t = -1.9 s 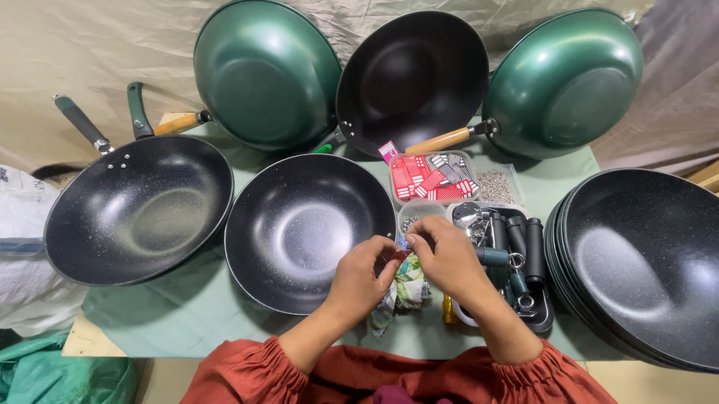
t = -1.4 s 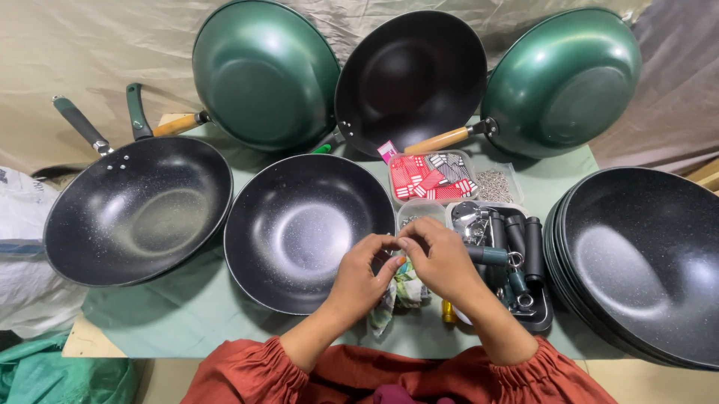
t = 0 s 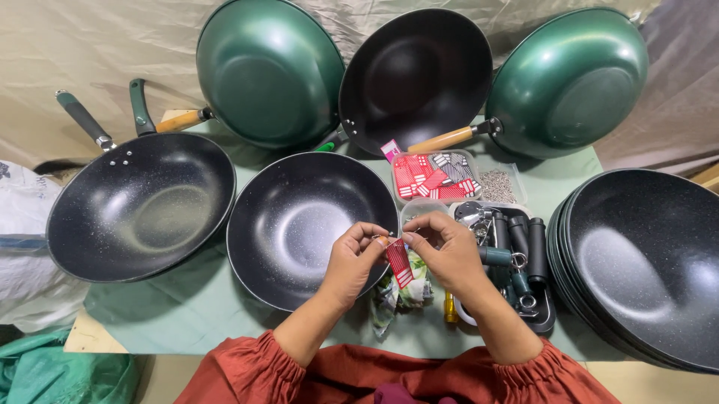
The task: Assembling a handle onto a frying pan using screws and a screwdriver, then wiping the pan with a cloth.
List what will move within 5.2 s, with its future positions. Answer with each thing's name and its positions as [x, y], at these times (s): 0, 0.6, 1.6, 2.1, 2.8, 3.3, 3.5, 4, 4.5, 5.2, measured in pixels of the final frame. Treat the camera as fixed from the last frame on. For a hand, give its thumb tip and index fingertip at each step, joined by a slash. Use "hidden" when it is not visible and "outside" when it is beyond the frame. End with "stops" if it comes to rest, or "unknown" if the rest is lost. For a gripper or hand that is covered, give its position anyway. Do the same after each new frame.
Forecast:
red hang tag with white back: [399, 264] [403, 268] hidden hidden [488, 294] [515, 285] [522, 283] [528, 276] hidden hidden
left hand: [383, 239]/[384, 234] [388, 240]/[392, 238] [395, 253]/[402, 250] [424, 264]/[432, 263] [493, 270]/[496, 268] [515, 268]/[519, 266] [523, 268]/[528, 266] [535, 261]/[540, 257] [536, 259]/[540, 255] [537, 259]/[534, 257]
right hand: [406, 237]/[408, 228] [396, 245]/[395, 238] [403, 259]/[401, 252] [436, 268]/[432, 266] [500, 277]/[498, 272] [527, 274]/[524, 270] [534, 274]/[531, 270] [534, 267]/[532, 263] [529, 264]/[524, 259] [527, 262]/[520, 258]

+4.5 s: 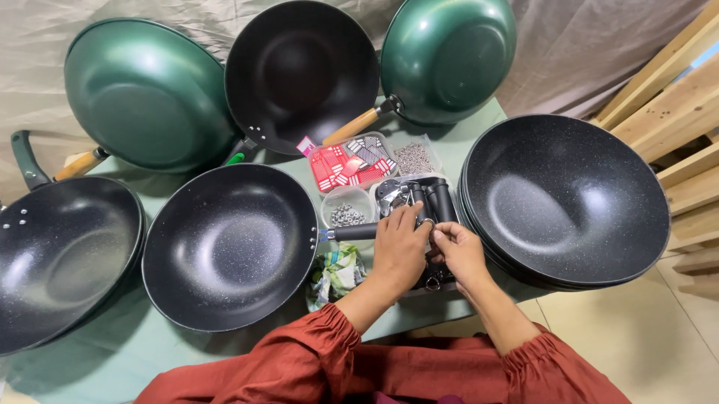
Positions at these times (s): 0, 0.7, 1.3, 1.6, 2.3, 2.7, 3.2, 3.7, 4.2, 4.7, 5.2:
right hand: [437, 234]/[432, 230] [434, 233]/[428, 230] [440, 232]/[443, 226] [438, 233]/[439, 224] [443, 233]/[442, 224] [440, 231]/[448, 216] stops

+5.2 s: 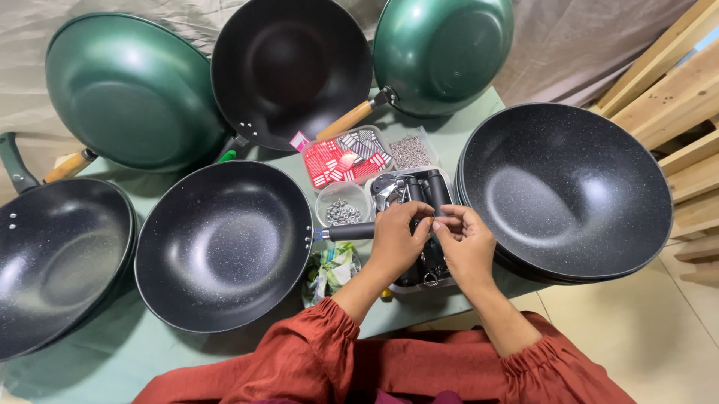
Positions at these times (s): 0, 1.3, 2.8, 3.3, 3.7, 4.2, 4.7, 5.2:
left hand: [430, 221]/[434, 214] [433, 216]/[432, 220] [429, 218]/[429, 225] [431, 223]/[429, 225] [430, 224]/[428, 225] [427, 223]/[426, 222] [411, 220]/[413, 219] [313, 225]/[315, 221]
right hand: [436, 226]/[442, 209] [439, 225]/[447, 213] [439, 225]/[450, 210] [439, 222]/[456, 205] [439, 221]/[456, 204] [439, 222]/[454, 202] [445, 215]/[450, 198] [414, 194]/[413, 186]

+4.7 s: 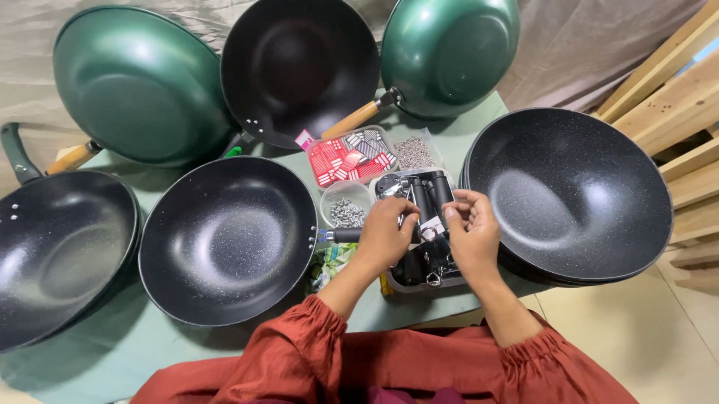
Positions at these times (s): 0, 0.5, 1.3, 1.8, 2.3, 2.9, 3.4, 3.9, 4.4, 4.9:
black speckled wok with black and teal handle: [228, 240] [228, 240] [228, 240] [228, 240] [244, 231] [249, 245] stops
green and white patterned cloth: [331, 265] [331, 265] [314, 296] [282, 264] [194, 255] [270, 250] [226, 213] [258, 285] [244, 222] [259, 280]
left hand: [416, 216]/[418, 215] [319, 219]/[320, 215] [300, 276]/[298, 270] [283, 288]/[269, 243] [214, 263]/[177, 249] [284, 272]/[275, 243] [229, 226]/[224, 210] [252, 301]/[251, 287] [235, 231]/[237, 220] [245, 290]/[249, 277]
right hand: [450, 212]/[455, 194] [421, 190]/[420, 182] [334, 278]/[329, 262] [277, 268]/[285, 266] [328, 240]/[327, 216] [344, 242]/[330, 220] [343, 237]/[330, 218] [360, 236]/[353, 224] [331, 231]/[312, 208] [351, 216]/[372, 213]

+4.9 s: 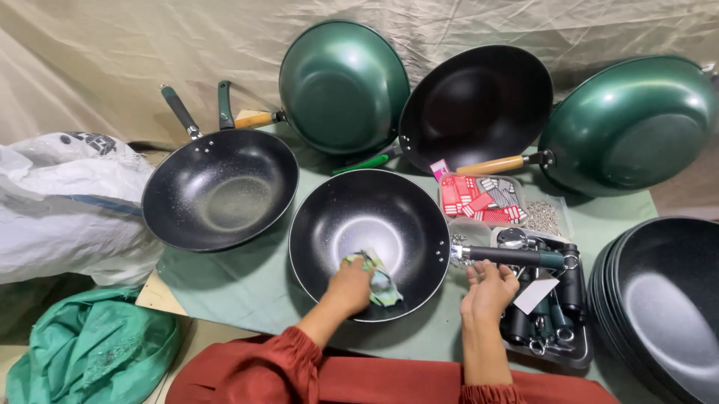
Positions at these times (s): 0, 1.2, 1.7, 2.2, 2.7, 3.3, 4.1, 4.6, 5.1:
red hang tag with white back: [535, 295] [560, 262] [566, 264] [572, 260] [578, 260] [569, 268] [554, 259] [552, 265] [558, 267]
green and white patterned cloth: [375, 279] [357, 204] [386, 270] [436, 228] [354, 215] [392, 285] [338, 231] [379, 286] [402, 238]
left hand: [366, 283]/[370, 273] [356, 209]/[355, 200] [377, 280]/[373, 270] [438, 234]/[428, 230] [355, 220]/[357, 212] [401, 292]/[387, 287] [341, 235]/[342, 229] [379, 296]/[377, 280] [410, 247]/[406, 232]
right hand: [486, 261]/[506, 266] [481, 247]/[495, 238] stops

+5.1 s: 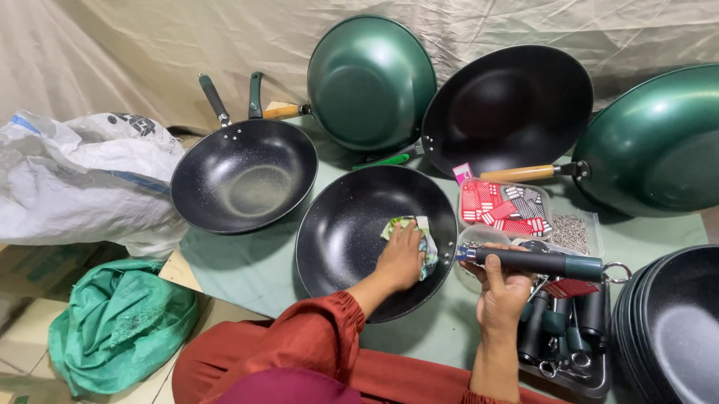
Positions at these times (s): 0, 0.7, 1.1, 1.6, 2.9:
black speckled wok with black and teal handle: [376, 244] [390, 246] [388, 246] [392, 243] [391, 256]
red hang tag with white back: [571, 288] [590, 285] [593, 286] [595, 291] [600, 290]
green and white patterned cloth: [413, 241] [429, 294] [461, 200] [414, 190] [322, 272]
left hand: [420, 251]/[418, 235] [418, 300]/[432, 282] [462, 233]/[485, 210] [410, 189]/[414, 172] [313, 279]/[299, 261]
right hand: [493, 257]/[514, 248] [509, 260]/[536, 251] [504, 260]/[529, 246] [500, 262]/[531, 248] [501, 261]/[535, 247]

